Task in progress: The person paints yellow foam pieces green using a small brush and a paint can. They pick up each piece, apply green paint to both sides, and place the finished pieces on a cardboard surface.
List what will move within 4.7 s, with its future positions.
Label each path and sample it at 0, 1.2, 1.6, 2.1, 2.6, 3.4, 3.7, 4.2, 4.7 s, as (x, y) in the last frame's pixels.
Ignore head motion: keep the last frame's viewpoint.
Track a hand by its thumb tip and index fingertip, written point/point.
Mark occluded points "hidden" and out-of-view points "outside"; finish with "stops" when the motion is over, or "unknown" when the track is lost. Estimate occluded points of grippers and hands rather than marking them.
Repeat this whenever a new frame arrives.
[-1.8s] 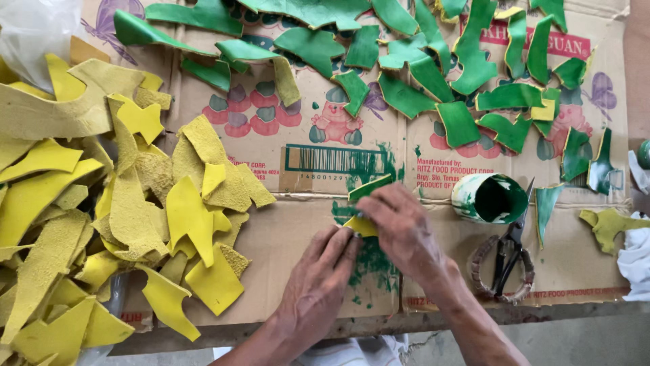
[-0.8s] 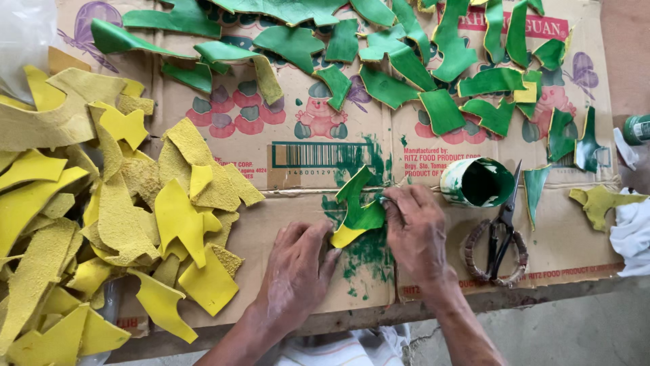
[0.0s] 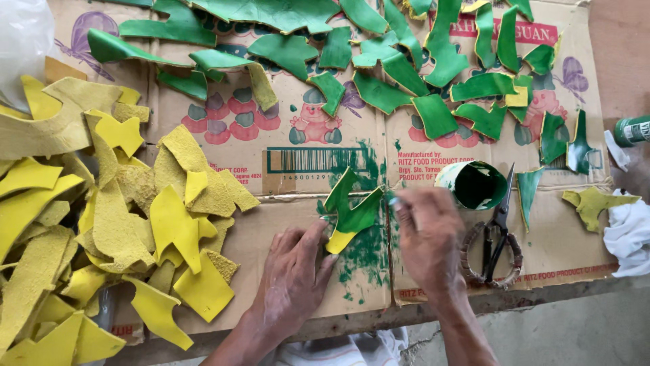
Y-shaped foam piece: (352, 216) (346, 201) (344, 202) (344, 211) (343, 207) (347, 219) stops
small paint sponge applicator: (392, 200) (343, 228) (335, 236) (340, 246) (331, 242) (378, 186) (363, 188) (379, 213) (353, 205)
left hand: (332, 264)/(322, 221) (302, 192)/(346, 137) (314, 204)/(348, 146) (312, 199)/(350, 147) (311, 202)/(348, 150) (315, 219)/(338, 161) (319, 224)/(337, 173) stops
right hand: (393, 207)/(393, 196) (354, 236)/(343, 221) (348, 229)/(341, 218) (351, 246)/(338, 232) (339, 249)/(329, 233) (382, 188)/(381, 172) (369, 191)/(365, 179) (384, 223)/(378, 209) (361, 208)/(356, 196)

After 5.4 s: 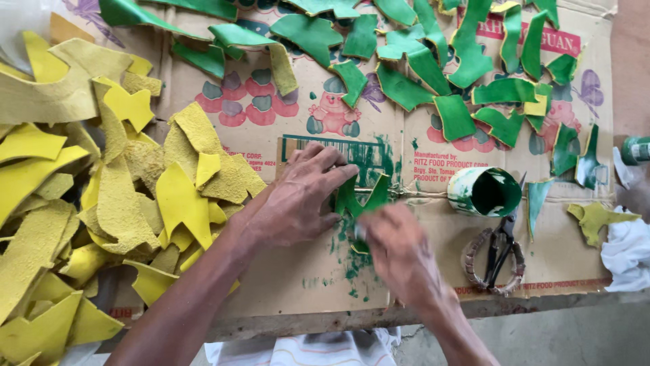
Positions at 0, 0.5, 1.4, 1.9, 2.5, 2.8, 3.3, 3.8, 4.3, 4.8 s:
Y-shaped foam piece: (359, 204) (355, 212) (360, 216) (353, 238) (371, 250) (365, 221) (350, 222) (349, 212) (345, 216) (354, 214)
small paint sponge applicator: (360, 231) (356, 174) (367, 183) (359, 244) (414, 221) (398, 201) (345, 187) (325, 251) (348, 210) (352, 250)
left hand: (337, 221)/(356, 169) (334, 220)/(341, 135) (330, 224)/(343, 144) (331, 221)/(348, 147) (338, 278)/(346, 232) (359, 280)/(352, 232) (317, 235)/(322, 162) (316, 233)/(328, 145) (323, 228)/(330, 149) (329, 229)/(324, 145)
right hand: (364, 239)/(355, 226) (366, 179)/(356, 163) (371, 185)/(367, 171) (367, 247)/(357, 232) (419, 228)/(421, 213) (403, 209)/(404, 195) (357, 191)/(348, 176) (340, 251)/(332, 237) (353, 214)/(348, 202) (359, 256)/(352, 242)

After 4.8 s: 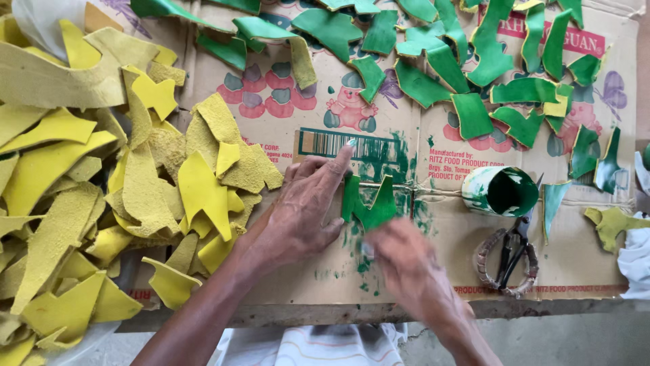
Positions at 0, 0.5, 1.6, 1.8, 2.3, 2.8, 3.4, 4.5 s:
Y-shaped foam piece: (370, 211) (371, 215) (373, 218) (361, 205) (355, 168) outside outside hidden
leaf-shaped foam piece with a narrow tail: (245, 170) (245, 170) (245, 170) (245, 170) (245, 170) (245, 170) (230, 127) (369, 213)
small paint sponge applicator: (366, 248) (384, 187) (386, 267) (392, 259) (362, 229) (349, 201) (355, 220) (461, 213)
left hand: (343, 225)/(344, 141) (341, 228)/(343, 143) (337, 223)/(354, 146) (332, 215)/(347, 141) (325, 182)/(361, 90) (186, 8)/outside (230, 155)/(236, 145) (387, 219)/(392, 180)
right hand: (372, 254)/(366, 240) (392, 195)/(389, 183) (395, 273)/(394, 259) (391, 262)/(395, 251) (365, 233)/(368, 222) (353, 200)/(350, 193) (358, 224)/(361, 212) (467, 223)/(476, 205)

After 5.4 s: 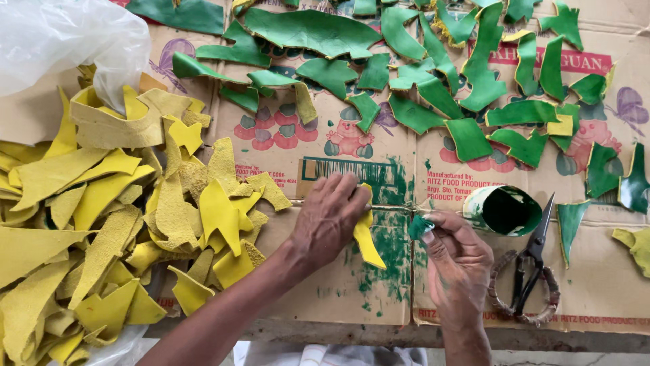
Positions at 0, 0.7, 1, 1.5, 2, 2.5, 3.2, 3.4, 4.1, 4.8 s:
leaf-shaped foam piece with a narrow tail: (364, 226) (364, 236) (371, 261) (363, 228) (356, 219) (358, 224) (347, 226) (344, 223) (346, 228) (336, 229)
small paint sponge applicator: (419, 227) (518, 212) (507, 214) (511, 214) (502, 215) (477, 225) (353, 211) (352, 217) (358, 218) (331, 222)
left hand: (363, 210)/(359, 202) (366, 249)/(364, 203) (378, 242)/(367, 195) (370, 254)/(364, 207) (358, 270)/(360, 228) (364, 268)/(361, 217) (350, 277)/(348, 248) (345, 279)/(346, 247) (341, 286)/(347, 251) (335, 292)/(345, 258)
right hand: (426, 238)/(433, 218) (523, 221)/(532, 209) (516, 220)/(514, 206) (526, 224)/(521, 208) (518, 222)/(509, 207) (490, 226)/(493, 210) (360, 214)/(357, 204) (358, 228)/(355, 216) (361, 215)/(360, 206) (346, 229)/(331, 213)

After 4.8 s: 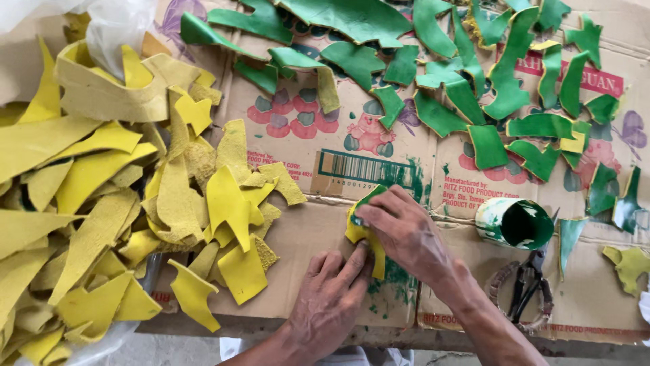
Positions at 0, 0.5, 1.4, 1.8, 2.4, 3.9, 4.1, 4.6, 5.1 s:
leaf-shaped foam piece with a narrow tail: (359, 226) (357, 227) (353, 230) (358, 228) (374, 223) (383, 217) (384, 223) (382, 226) (378, 220)
small paint sponge applicator: (356, 219) (353, 221) (348, 224) (353, 215) (380, 216) (379, 233) (378, 260) (389, 292) (371, 240)
left hand: (354, 290)/(366, 256) (353, 303)/(368, 269) (355, 304)/(371, 269) (353, 303)/(371, 270) (353, 263)/(357, 218) (366, 242)/(368, 207) (361, 239)/(366, 211) (357, 240)/(365, 209) (355, 238)/(362, 212)
right hand: (370, 226)/(359, 210) (372, 235)/(355, 218) (365, 226)/(353, 213) (361, 223)/(353, 210) (395, 222)/(382, 207) (395, 238)/(386, 225) (393, 268)/(380, 247) (400, 297)/(391, 285) (385, 248)/(378, 235)

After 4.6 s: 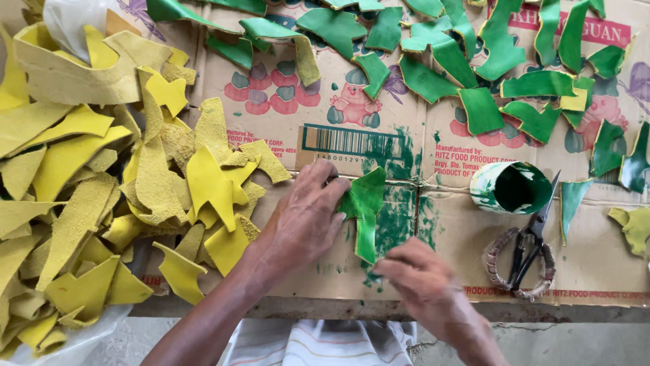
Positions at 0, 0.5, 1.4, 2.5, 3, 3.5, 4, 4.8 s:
leaf-shaped foam piece with a narrow tail: (365, 203) (360, 197) (363, 200) (365, 206) (366, 205) (362, 207) (362, 208) (349, 221)
small paint sponge applicator: (374, 270) (353, 218) (360, 253) (379, 177) (377, 258) (360, 235) (371, 251) (359, 201)
left hand: (339, 218)/(346, 186) (337, 217)/(343, 189) (338, 217)/(343, 186) (339, 220)/(346, 187) (338, 222)/(345, 194) (335, 221)/(344, 195) (333, 218)/(346, 191) (334, 236)/(335, 221)
right hand: (385, 275)/(375, 263) (369, 226)/(360, 213) (370, 251)/(365, 239) (385, 179)/(385, 165) (386, 252)/(383, 235) (366, 239)/(365, 225) (375, 254)/(371, 237) (365, 205)/(364, 192)

